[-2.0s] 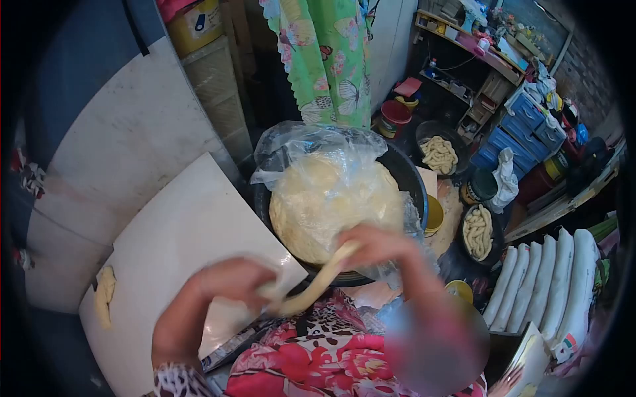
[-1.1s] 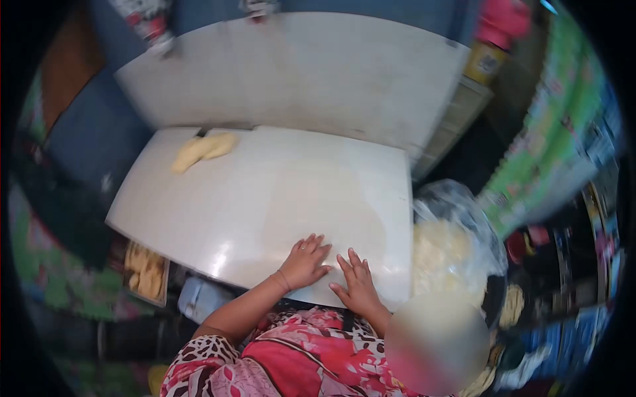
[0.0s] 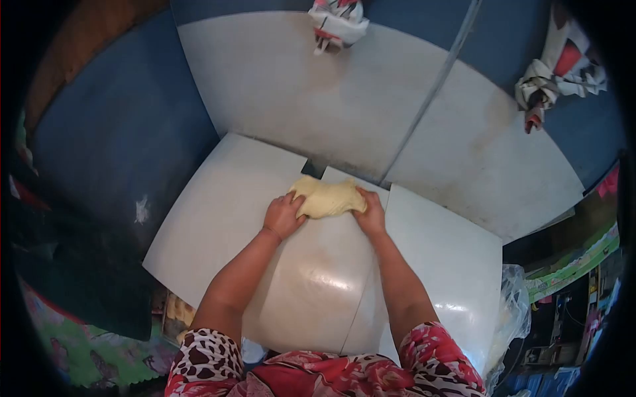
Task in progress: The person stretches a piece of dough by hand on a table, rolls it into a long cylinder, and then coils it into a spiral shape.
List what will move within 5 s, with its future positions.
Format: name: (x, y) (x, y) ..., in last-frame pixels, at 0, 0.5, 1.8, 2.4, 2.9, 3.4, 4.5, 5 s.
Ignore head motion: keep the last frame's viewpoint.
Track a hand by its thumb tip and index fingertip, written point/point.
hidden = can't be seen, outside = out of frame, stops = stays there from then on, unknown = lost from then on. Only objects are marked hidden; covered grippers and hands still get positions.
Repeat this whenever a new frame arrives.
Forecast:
large piece of pale yellow dough: (328, 198) (420, 241) (437, 332) (409, 335) (431, 338) (450, 345) (434, 340) (413, 340)
left hand: (306, 215)/(304, 195) (273, 185)/(282, 187) (331, 297)/(322, 291) (340, 324)/(347, 293) (469, 361)/(483, 337) (479, 365)/(491, 342) (479, 379)/(486, 367) (393, 348)/(379, 339)
right hand: (350, 209)/(359, 186) (522, 258)/(528, 236) (489, 353)/(501, 342) (442, 355)/(456, 343) (472, 356)/(476, 347) (485, 366)/(493, 356) (484, 341)/(486, 330) (416, 347)/(421, 319)

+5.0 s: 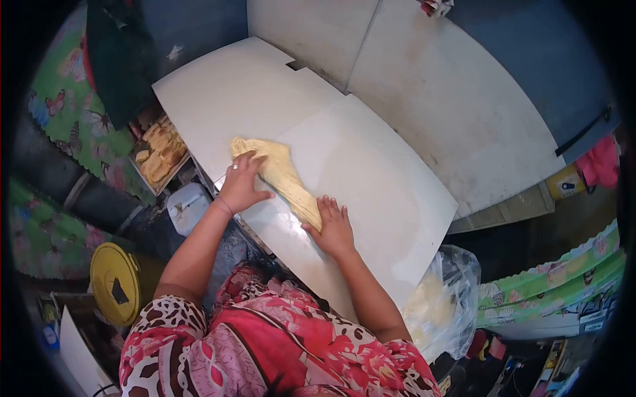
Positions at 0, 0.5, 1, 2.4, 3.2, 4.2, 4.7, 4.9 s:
large piece of pale yellow dough: (296, 195) (303, 194) (293, 183) (246, 136) (234, 117) (224, 119) (225, 114) (229, 121)
left hand: (271, 183)/(261, 157) (289, 162)/(299, 172) (261, 111)/(271, 112) (239, 106)/(243, 105) (241, 100)/(237, 97) (200, 82)/(198, 82) (204, 75)/(196, 60) (219, 93)/(216, 85)
right hand: (302, 224)/(322, 196) (316, 224)/(320, 198) (310, 223)/(305, 198) (243, 174)/(265, 143) (223, 134)/(248, 108) (229, 135)/(232, 115) unknown

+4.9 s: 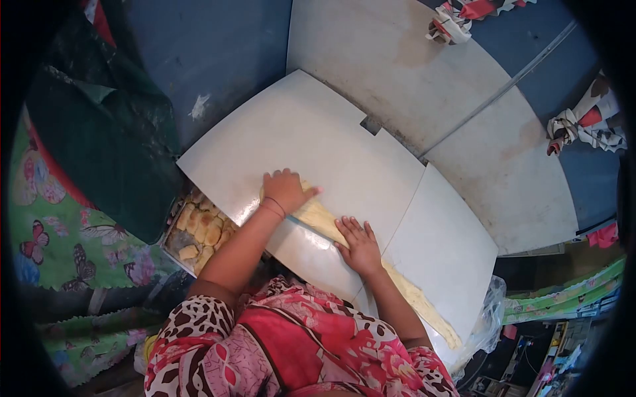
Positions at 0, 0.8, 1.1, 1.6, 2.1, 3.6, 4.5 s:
large piece of pale yellow dough: (336, 231) (342, 229) (337, 222) (361, 239) (360, 235) (332, 215) (336, 206)
left hand: (309, 189)/(296, 174) (290, 155)/(287, 153) (298, 159)/(294, 157) (311, 183)/(298, 154) (280, 148)/(266, 141) (292, 147)/(296, 140) (306, 157)/(298, 141)
right hand: (336, 243)/(338, 219) (338, 243)/(339, 216) (324, 243)/(336, 212) (312, 213)/(334, 181) (310, 215)/(319, 186) (283, 203)/(293, 167) (271, 178)/(273, 147)

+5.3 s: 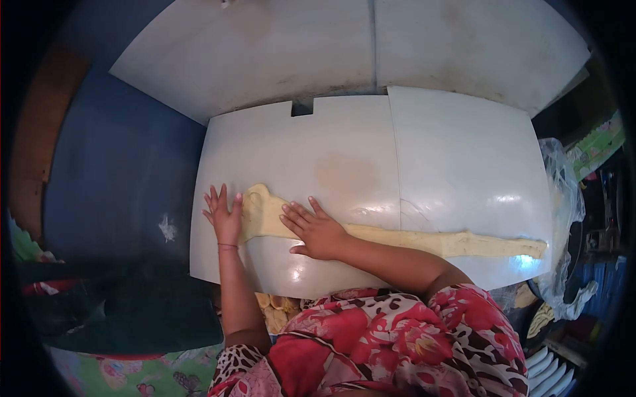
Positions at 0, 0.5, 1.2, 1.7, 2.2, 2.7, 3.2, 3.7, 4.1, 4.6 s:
large piece of pale yellow dough: (373, 234) (382, 238) (400, 244) (464, 246) (509, 246) (517, 247) (494, 248) (464, 243) (452, 240) (447, 242)
left hand: (238, 193)/(223, 183) (268, 183)/(257, 170) (332, 200)/(316, 178) (495, 244)/(495, 209) (533, 265)/(545, 234) (548, 275)/(556, 245) (540, 278)/(550, 252) (529, 268)/(531, 242) (527, 266)/(530, 243) (517, 266)/(515, 244)
right hand: (292, 248)/(283, 213) (298, 252)/(288, 220) (426, 222)/(420, 194) (531, 252)/(524, 233) (558, 265)/(556, 251) (554, 269)/(555, 257) (566, 221)/(572, 205) (522, 205)/(527, 183) (517, 202)/(524, 181) (507, 199)/(511, 175)

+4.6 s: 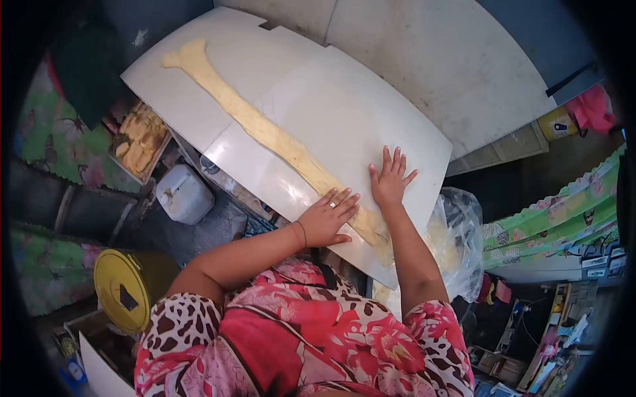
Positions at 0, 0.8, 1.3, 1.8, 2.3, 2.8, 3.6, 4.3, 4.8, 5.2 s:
large piece of pale yellow dough: (281, 145) (277, 143) (276, 141) (273, 138) (257, 125) (245, 115) (239, 104) (224, 99) (227, 95) (227, 93)
left hand: (348, 238)/(356, 208) (335, 231)/(343, 206) (331, 228)/(339, 207) (311, 196)/(314, 178) (285, 166)/(286, 142) (243, 137)/(252, 116) (236, 132)/(247, 118) (212, 103)/(215, 85) stops
right hand: (371, 164)/(387, 146) (334, 148)/(354, 128) (301, 144)/(316, 120) (302, 115)/(318, 93) (298, 109)/(315, 92) (261, 109)/(273, 92) (258, 79)/(274, 60) (222, 76)/(231, 58) (223, 56)/(235, 41) (217, 50)/(224, 36)

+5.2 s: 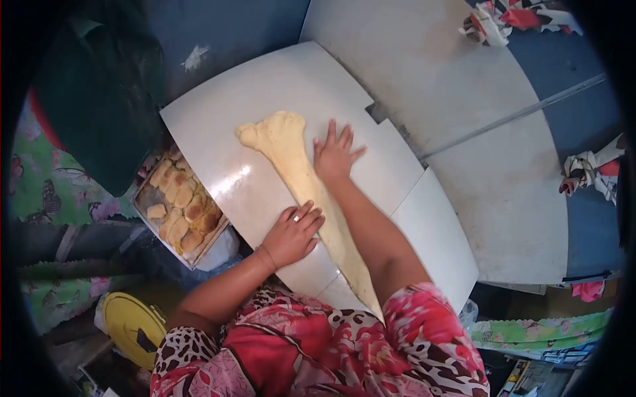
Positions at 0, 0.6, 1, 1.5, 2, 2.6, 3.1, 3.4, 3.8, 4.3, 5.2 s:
large piece of pale yellow dough: (334, 230) (344, 246) (349, 256) (352, 261) (345, 251) (325, 214) (328, 220) (355, 264) (388, 302) (403, 327) (397, 322)
left hand: (315, 239)/(321, 217) (316, 238)/(322, 215) (317, 239)/(324, 217) (315, 239)/(321, 217) (312, 229)/(316, 204) (292, 179)/(286, 153) (292, 178)/(288, 156) (286, 173)/(284, 146) (355, 296)/(373, 272) (401, 361)/(418, 346) (417, 367)/(423, 362)
right hand: (317, 137)/(329, 116) (339, 179)/(353, 158) (379, 201)/(400, 187) (375, 228)/(397, 214) (395, 214)/(411, 208) (308, 121)/(314, 104) (327, 151)/(343, 134) (397, 278)/(412, 261) (443, 330)/(461, 325) (443, 321)/(460, 314) (417, 364)/(424, 356)

